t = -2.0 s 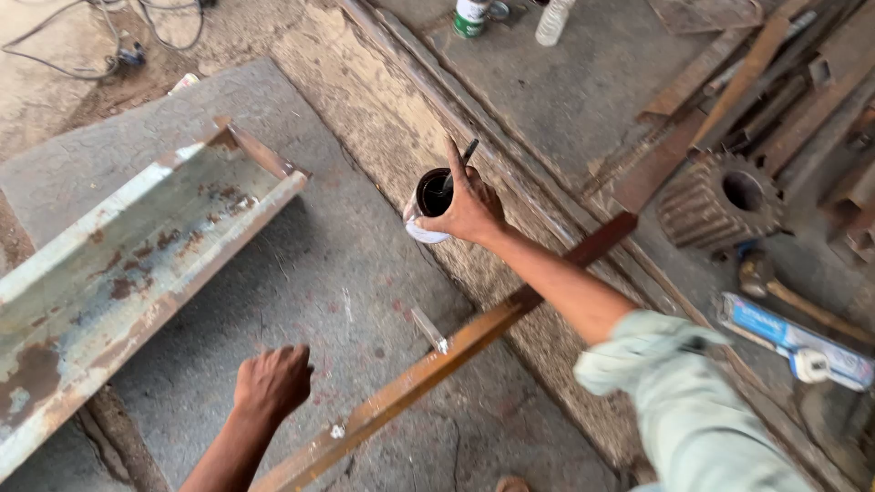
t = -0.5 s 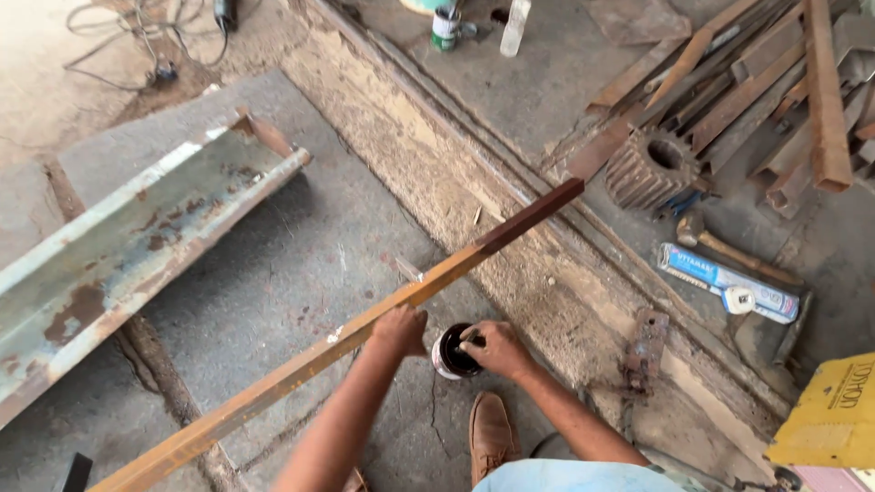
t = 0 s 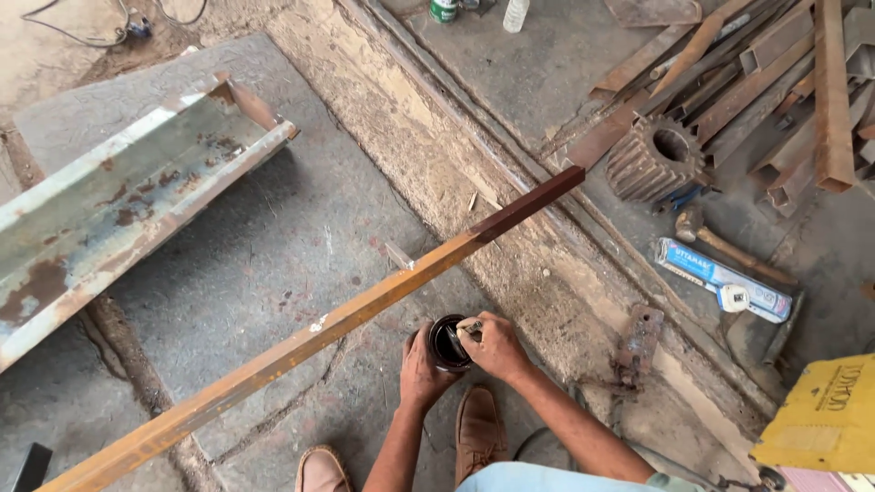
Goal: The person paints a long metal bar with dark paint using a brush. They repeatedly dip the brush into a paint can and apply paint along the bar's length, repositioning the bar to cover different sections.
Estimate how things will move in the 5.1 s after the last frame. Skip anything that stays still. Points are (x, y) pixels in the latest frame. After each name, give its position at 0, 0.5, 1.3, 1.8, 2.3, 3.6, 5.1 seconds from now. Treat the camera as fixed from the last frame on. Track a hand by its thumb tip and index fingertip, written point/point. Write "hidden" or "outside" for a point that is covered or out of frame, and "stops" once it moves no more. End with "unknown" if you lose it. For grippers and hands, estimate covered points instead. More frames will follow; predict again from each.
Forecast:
open can of dark paint: (450, 343) (452, 323) stops
paintbrush: (463, 332) (465, 317) (465, 323) (454, 335) (460, 312) (498, 323) (531, 254)
left hand: (467, 368)/(431, 316) (460, 348)/(434, 295) (453, 347)/(435, 301) (454, 342)/(434, 296) (455, 342)/(433, 297) (455, 348)/(432, 297) (418, 353)/(405, 319)
right hand: (459, 329)/(458, 323) (462, 319)/(470, 313) (463, 317)/(478, 330) (455, 346)/(456, 336) (456, 309)/(472, 318) (511, 337)/(505, 332) (539, 272)/(541, 261)

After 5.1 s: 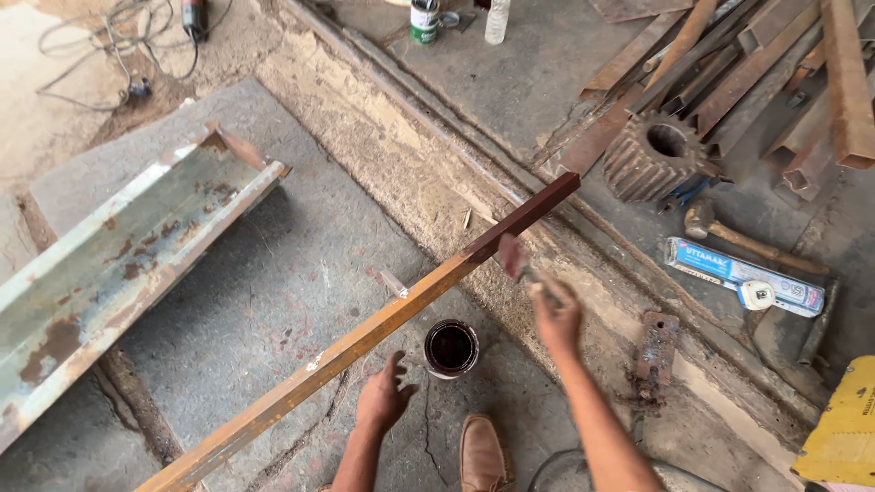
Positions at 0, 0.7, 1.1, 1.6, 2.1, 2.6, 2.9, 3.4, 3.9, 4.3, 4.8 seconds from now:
paintbrush: (526, 271) (539, 256) (291, 426) (463, 285) (414, 310) (270, 456) (440, 288) (323, 345) (485, 212) (319, 352) (467, 234)
left hand: (421, 382)/(405, 348) (292, 346)/(282, 340) (288, 334)/(275, 326) (276, 366)/(260, 353) (213, 477)/(188, 438) outside outside (156, 476)/(134, 485) (194, 487)/(151, 475) outside/(166, 483) outside/(165, 460)
right hand: (537, 289)/(539, 276) (528, 259)/(526, 254) (304, 439)/(294, 429) (458, 292)/(448, 289) (424, 312)/(415, 309) (291, 468)/(286, 466) (452, 269)/(442, 281) (319, 348)/(320, 339) (477, 204)/(486, 204) (322, 357)/(330, 356) (464, 228)/(468, 222)

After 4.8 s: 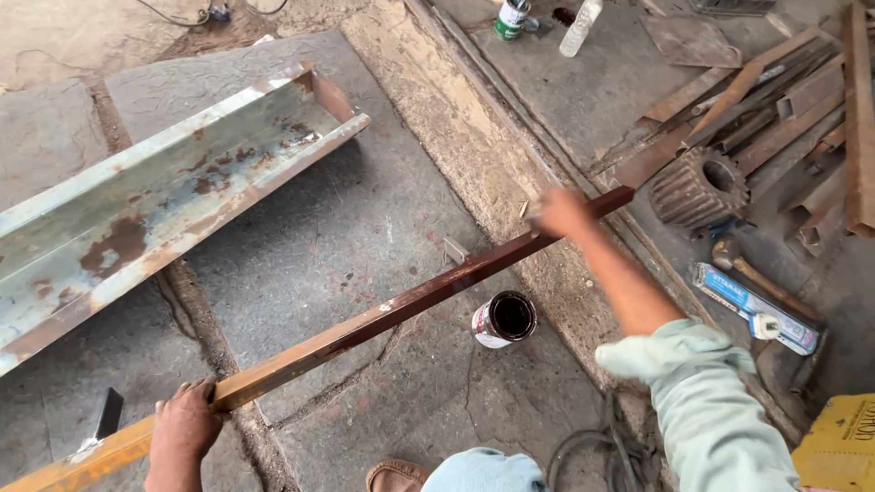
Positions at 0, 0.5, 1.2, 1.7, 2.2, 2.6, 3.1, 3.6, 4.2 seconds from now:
paintbrush: (537, 219) (456, 270) (537, 228) (459, 243) (462, 245) (458, 244) hidden hidden (522, 221)
left hand: (230, 404)/(221, 371) (233, 405)/(217, 368) (245, 400)/(225, 350) (220, 397)/(216, 369) (216, 397)/(224, 386) (220, 398)/(228, 395) (219, 394)/(228, 396) (220, 394)/(228, 396) (221, 392)/(223, 382)
right hand: (536, 212)/(539, 209) (450, 270)/(454, 273) (526, 231)/(524, 223) (454, 232)/(451, 225) (463, 235)/(460, 238) (461, 230)/(467, 227) (419, 235)/(416, 234) (427, 244)/(422, 237) (531, 223)/(527, 217)

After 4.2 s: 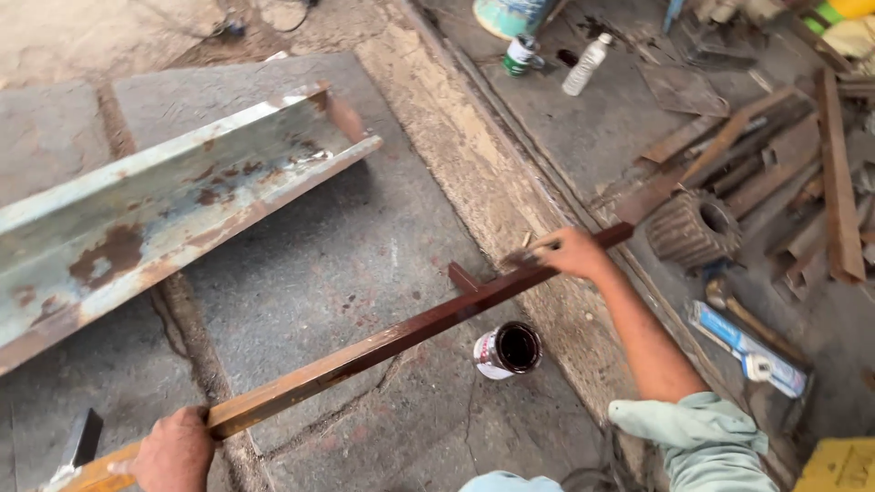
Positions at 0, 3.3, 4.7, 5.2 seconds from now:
paintbrush: (529, 251) hidden (80, 483) (343, 320)
left hand: (210, 417)/(213, 406) (222, 436)/(216, 425) outside outside
right hand: (538, 254)/(534, 248) (357, 324)/(359, 316) (83, 487)/(72, 479) (325, 328)/(325, 315)

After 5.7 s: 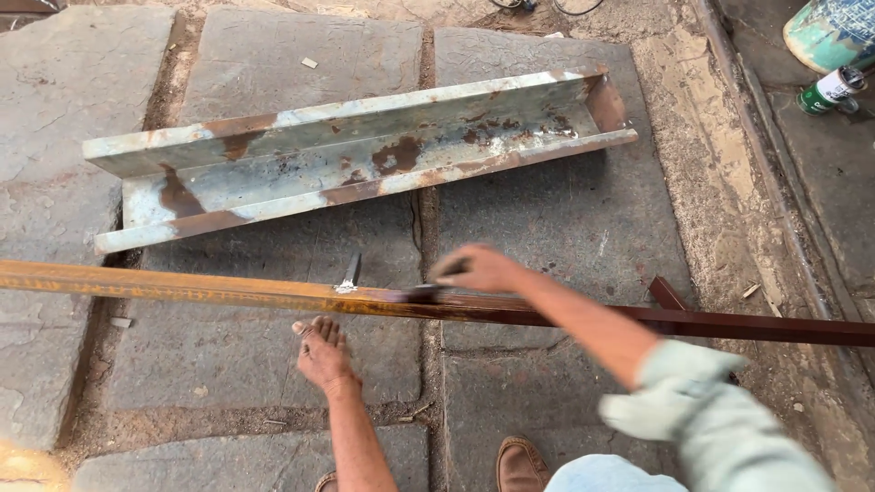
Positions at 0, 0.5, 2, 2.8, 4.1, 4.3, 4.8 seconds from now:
paintbrush: (435, 283) (476, 286) (739, 350) (718, 377) (455, 341) (436, 324) (382, 314)
left hand: (294, 317)/(321, 312) (299, 313)/(327, 307) (383, 286)/(395, 291) (395, 294)/(405, 297) (274, 355)/(303, 345) (206, 400)/(242, 384) (196, 431)/(233, 405)
right hand: (436, 281)/(427, 275) (464, 287)/(464, 271) (744, 355)/(738, 345) (724, 379)/(720, 370) (479, 378)/(465, 370) (470, 367)/(455, 359) (361, 342)/(368, 340)

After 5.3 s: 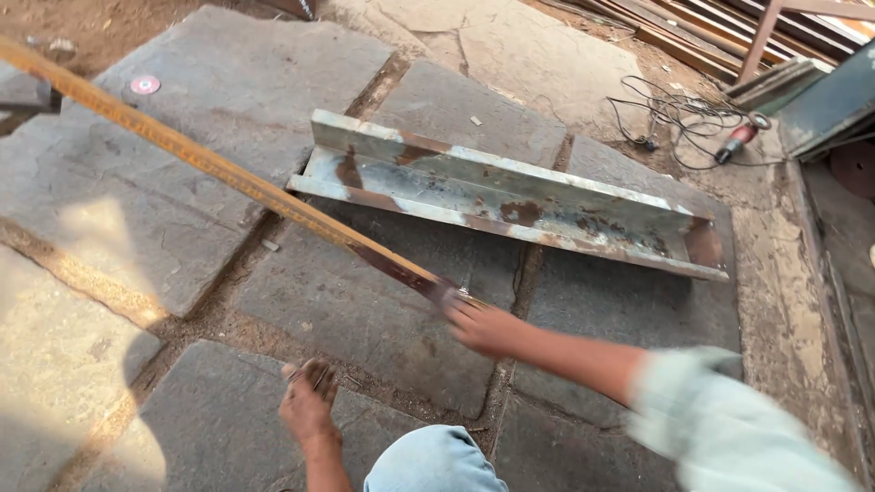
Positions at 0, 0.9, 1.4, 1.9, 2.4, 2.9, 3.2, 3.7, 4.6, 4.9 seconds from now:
paintbrush: (448, 299) (446, 298) (416, 282) (387, 267) (648, 379) (379, 215) (474, 279) (486, 282) (619, 344) (458, 266)
left hand: (289, 366)/(315, 360) (297, 348)/(324, 349) (311, 340)/(337, 343) (295, 346)/(322, 348) (346, 326)/(366, 332) (311, 335)/(336, 339) (305, 332)/(331, 335) (325, 324)/(349, 330) stops
right hand: (468, 334)/(457, 325) (470, 324)/(458, 319) (481, 328)/(484, 325) (409, 294)/(402, 289) (654, 388)/(648, 378) (386, 216)/(383, 213) (482, 273)/(479, 271) (483, 276)/(489, 271) (607, 335)/(607, 333) (471, 260)/(470, 258)

